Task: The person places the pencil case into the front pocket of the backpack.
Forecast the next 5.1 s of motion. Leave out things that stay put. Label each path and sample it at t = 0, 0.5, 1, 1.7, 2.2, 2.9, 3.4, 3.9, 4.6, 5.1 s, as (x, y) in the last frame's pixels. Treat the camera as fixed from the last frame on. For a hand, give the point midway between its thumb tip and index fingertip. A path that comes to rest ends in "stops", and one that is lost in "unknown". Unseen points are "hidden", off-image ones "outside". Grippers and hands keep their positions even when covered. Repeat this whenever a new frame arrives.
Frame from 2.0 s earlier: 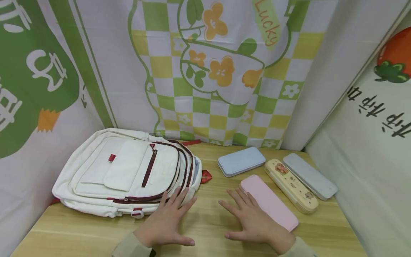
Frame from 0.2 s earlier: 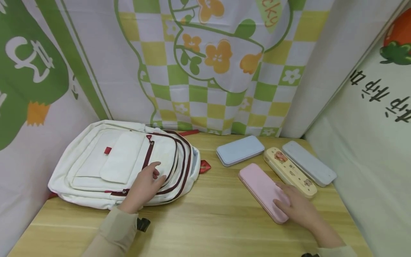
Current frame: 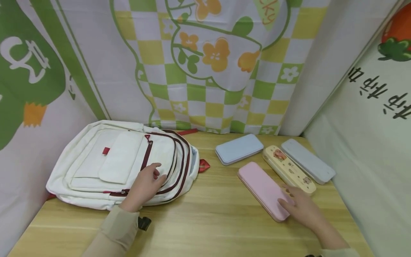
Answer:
pink pencil case: (264, 191) (266, 190) (266, 191) (267, 191) (267, 186) (266, 180) (244, 173) (204, 166) (174, 168) (162, 171)
left hand: (167, 169) (169, 171) (168, 176) (163, 177) (159, 171) (145, 160) (139, 158) (136, 155) stops
right hand: (282, 192) (284, 197) (286, 199) (289, 199) (293, 197) (291, 191) (272, 182) (234, 169) (205, 166) (193, 164)

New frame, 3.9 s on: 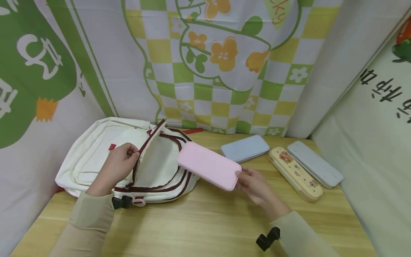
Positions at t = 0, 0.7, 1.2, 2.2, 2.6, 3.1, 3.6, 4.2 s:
pink pencil case: (209, 166) (180, 167) (169, 169) (156, 168) (153, 170) stops
right hand: (239, 170) (211, 165) (198, 163) (177, 161) (171, 164) (169, 167) (171, 165) (182, 159)

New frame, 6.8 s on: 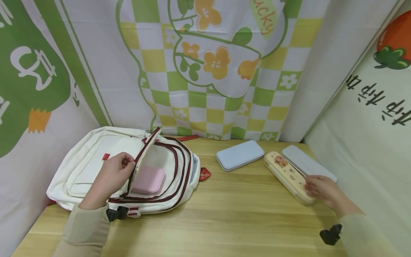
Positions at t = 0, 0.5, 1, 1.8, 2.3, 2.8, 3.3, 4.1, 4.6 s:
yellow cartoon pencil case: (290, 177) (290, 177) (290, 177) (290, 177) (289, 176) (289, 176) (291, 172) (271, 163) (258, 159)

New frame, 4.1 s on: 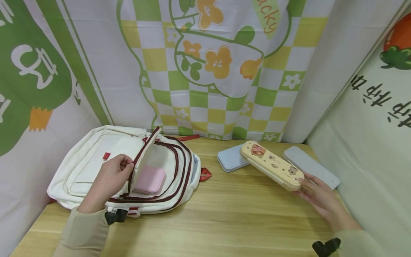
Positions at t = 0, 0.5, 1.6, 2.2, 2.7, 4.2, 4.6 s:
yellow cartoon pencil case: (272, 165) (259, 160) (226, 155) (209, 154) (195, 154) (170, 156) (169, 156)
right hand: (299, 176) (287, 166) (257, 155) (239, 152) (225, 150) (198, 152) (195, 152)

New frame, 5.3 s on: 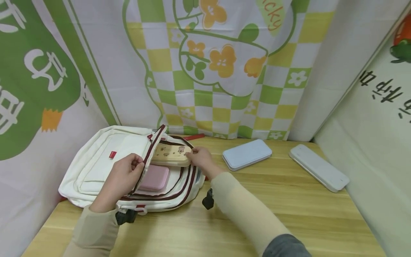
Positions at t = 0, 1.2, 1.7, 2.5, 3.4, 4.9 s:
yellow cartoon pencil case: (171, 155) (164, 157) stops
right hand: (192, 151) (180, 156) (174, 156) (180, 155) (221, 146) (281, 149)

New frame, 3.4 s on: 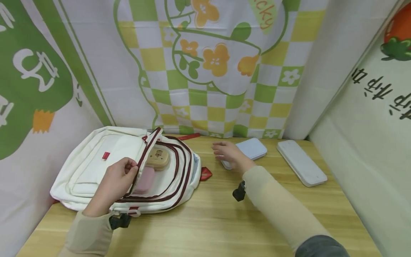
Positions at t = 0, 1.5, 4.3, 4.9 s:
right hand: (216, 145) (276, 147) unknown

